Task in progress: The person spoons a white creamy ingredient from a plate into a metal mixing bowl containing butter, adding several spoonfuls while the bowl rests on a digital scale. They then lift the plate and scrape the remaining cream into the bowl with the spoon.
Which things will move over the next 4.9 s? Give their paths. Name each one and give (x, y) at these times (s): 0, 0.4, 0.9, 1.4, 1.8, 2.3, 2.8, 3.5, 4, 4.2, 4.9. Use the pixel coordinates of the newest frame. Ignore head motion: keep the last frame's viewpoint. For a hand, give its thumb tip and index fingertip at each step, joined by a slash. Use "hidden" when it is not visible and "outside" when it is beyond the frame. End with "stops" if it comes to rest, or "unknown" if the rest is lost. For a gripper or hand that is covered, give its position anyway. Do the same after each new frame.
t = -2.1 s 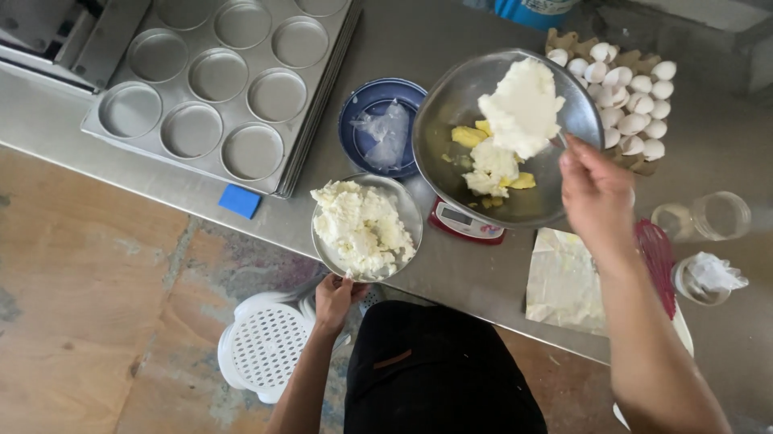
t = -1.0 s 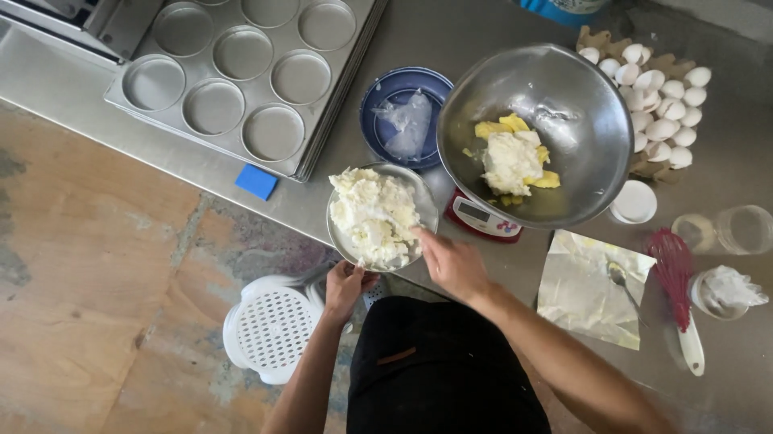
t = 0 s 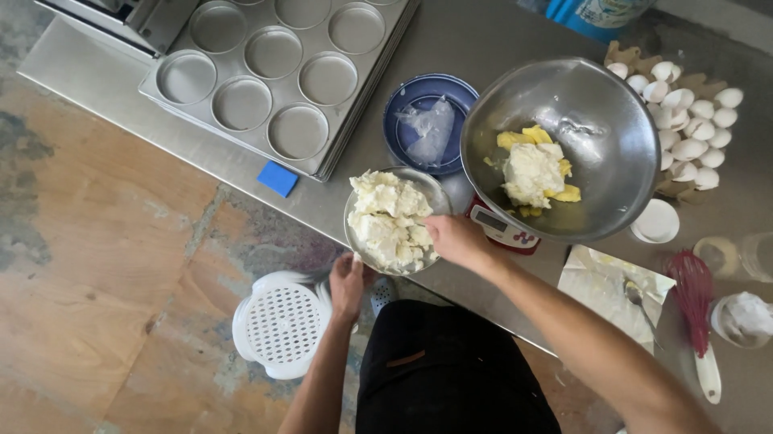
metal spoon: (412, 219) (435, 242) (398, 246) (393, 251) (396, 247) (397, 253) (396, 242) (400, 252) (444, 201) (610, 144) (612, 120)
right hand: (430, 226)/(422, 224) (462, 253)/(459, 261) (400, 255)/(396, 262) (401, 259)/(395, 267) (398, 253)/(393, 257) (404, 264)/(399, 269) (399, 248)/(392, 253) (410, 258)/(399, 267) (457, 240)/(448, 245) (607, 183)/(596, 185) (626, 152)/(611, 160)

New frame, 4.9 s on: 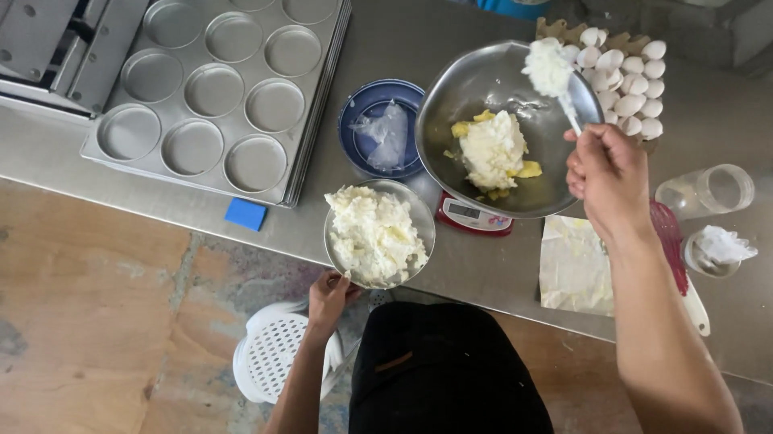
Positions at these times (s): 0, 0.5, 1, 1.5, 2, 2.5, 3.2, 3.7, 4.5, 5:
metal spoon: (565, 102) (424, 229) (428, 276) (410, 255) (402, 263) (414, 249) (540, 107) (398, 227) (394, 255) (388, 251)
right hand: (584, 131)/(571, 139) (454, 247)/(450, 246) (449, 279)/(441, 280) (416, 258)/(407, 259) (415, 264)/(405, 271) (436, 260)/(420, 267) (555, 142)/(553, 128) (415, 243)/(402, 226) (412, 265)/(403, 259) (396, 255)/(392, 255)

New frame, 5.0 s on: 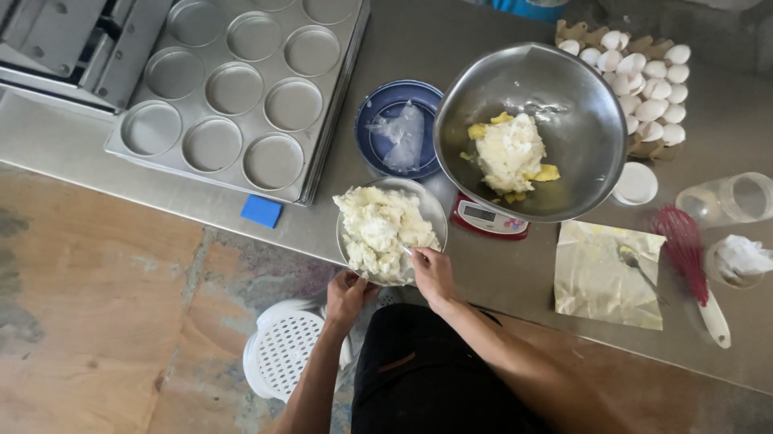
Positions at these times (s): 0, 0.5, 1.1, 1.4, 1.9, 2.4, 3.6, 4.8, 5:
round metal plate of white cream: (391, 231) (383, 241) (400, 176) (426, 139) (380, 128) (377, 137) (372, 219) (380, 210) (367, 212)
metal spoon: (403, 247) (401, 251) (446, 195) (522, 144) (567, 124) (606, 99) (518, 156) (527, 164) (529, 164)
left hand: (364, 276)/(365, 273) (360, 291)/(341, 251) (370, 247)/(342, 169) (402, 206)/(368, 132) (356, 200)/(318, 125) (353, 206)/(320, 135) (353, 274)/(318, 222) (359, 268)/(327, 214) (347, 272)/(313, 215)
right hand: (412, 251)/(408, 251) (413, 259)/(408, 251) (472, 205)/(452, 202) (545, 170)/(528, 163) (588, 165)/(577, 149) (629, 130)/(625, 121) (530, 173)/(520, 166) (540, 165)/(523, 173) (553, 164)/(535, 170)

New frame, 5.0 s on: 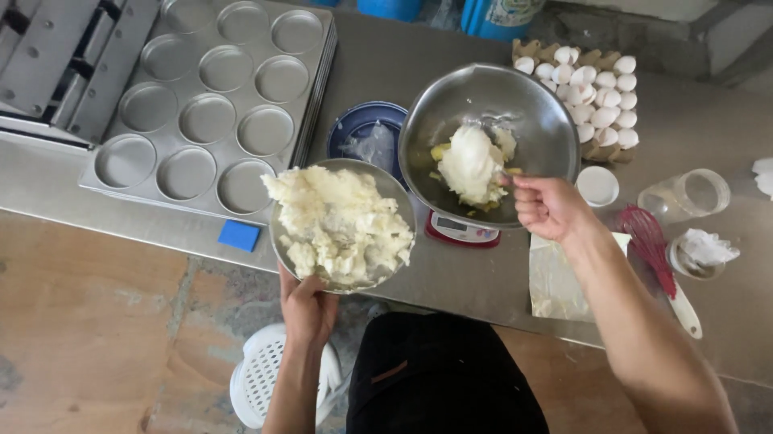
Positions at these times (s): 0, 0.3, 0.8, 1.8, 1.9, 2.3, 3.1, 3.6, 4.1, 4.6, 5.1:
round metal plate of white cream: (343, 225) (335, 215) (367, 213) (370, 205) (370, 205) (376, 198) (349, 203) (362, 254) (384, 259) (388, 254) (336, 249)
metal spoon: (495, 177) (516, 139) (505, 171) (529, 147) (528, 143) (648, 137) (548, 139) (518, 188) (505, 206) (495, 217) (598, 80)
left hand: (324, 284)/(291, 230) (314, 278)/(283, 220) (340, 274)/(314, 213) (340, 265)/(319, 208) (341, 265)/(319, 207) (347, 259)/(325, 201) (328, 271)/(295, 208) (343, 313)/(316, 263) (362, 314)/(339, 264) (364, 309)/(340, 262) (313, 320)/(284, 265)
right hand: (516, 177)/(501, 183) (545, 157)/(527, 161) (527, 177)/(512, 181) (552, 175)/(539, 173) (554, 169)/(540, 169) (656, 208)/(625, 209) (571, 168)/(557, 170) (545, 186)/(537, 183) (528, 202)/(520, 201) (521, 209)/(509, 214) (644, 125)/(629, 112)

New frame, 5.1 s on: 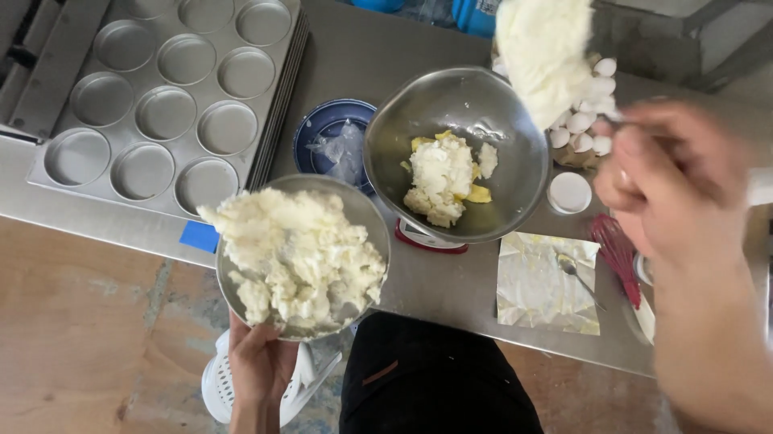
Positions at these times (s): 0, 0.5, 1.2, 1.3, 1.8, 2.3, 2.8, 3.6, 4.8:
round metal plate of white cream: (303, 257) (332, 235) (321, 252) (321, 251) (330, 283) (329, 249) stops
metal spoon: (580, 96) (405, 148) (485, 165) (487, 166) (480, 200) (466, 225) (403, 240) (428, 216) (381, 240)
metal spoon: (576, 275) (576, 275) (576, 275) (576, 275) (576, 275) (576, 275) (576, 275) (535, 202) (522, 135)
left hand: (278, 330)/(250, 270) (304, 301)/(279, 249) (297, 323)/(264, 263) (297, 322)/(266, 263) (316, 337)/(290, 291) (315, 315)/(301, 287) (408, 265)/(430, 271) (422, 229)/(439, 242) (368, 271)/(390, 276)
right hand: (625, 150)/(610, 134) (457, 193)/(442, 188) (517, 182)/(508, 173) (517, 183)/(509, 175) (510, 219)/(498, 217) (495, 252)/(486, 261) (527, 295)/(523, 288) (551, 228)/(549, 221) (537, 171)/(530, 168)

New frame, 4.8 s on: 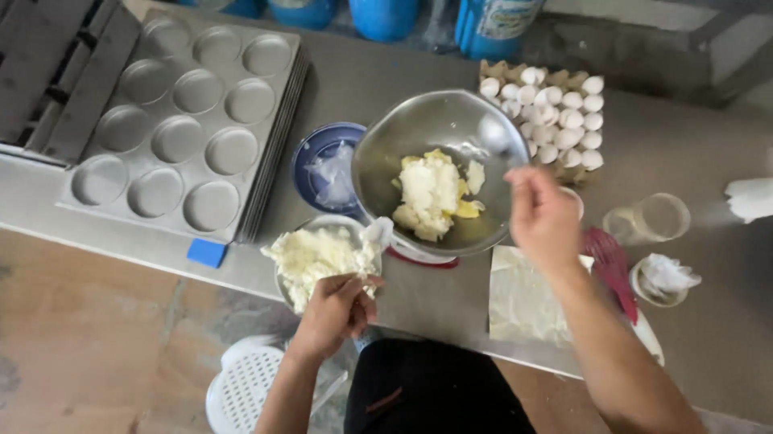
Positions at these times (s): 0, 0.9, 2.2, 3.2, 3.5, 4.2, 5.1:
metal spoon: (372, 250) (327, 281) (339, 278) (300, 281) (301, 273) (353, 308) (324, 331)
metal spoon: (500, 147) (493, 187) (432, 227) (376, 253) (377, 250) (378, 251) (382, 259)
left hand: (359, 279)/(381, 284) (317, 312)/(332, 317) (328, 308)/(343, 316) (297, 308)/(311, 314) (298, 299)/(313, 301) (354, 313)/(363, 318) (333, 329)/(341, 338)
right hand: (518, 180)/(512, 178) (526, 217)/(516, 213) (447, 229)/(440, 233) (378, 260)/(381, 261) (383, 264)/(384, 252) (392, 279)/(389, 286) (447, 320)/(446, 310)

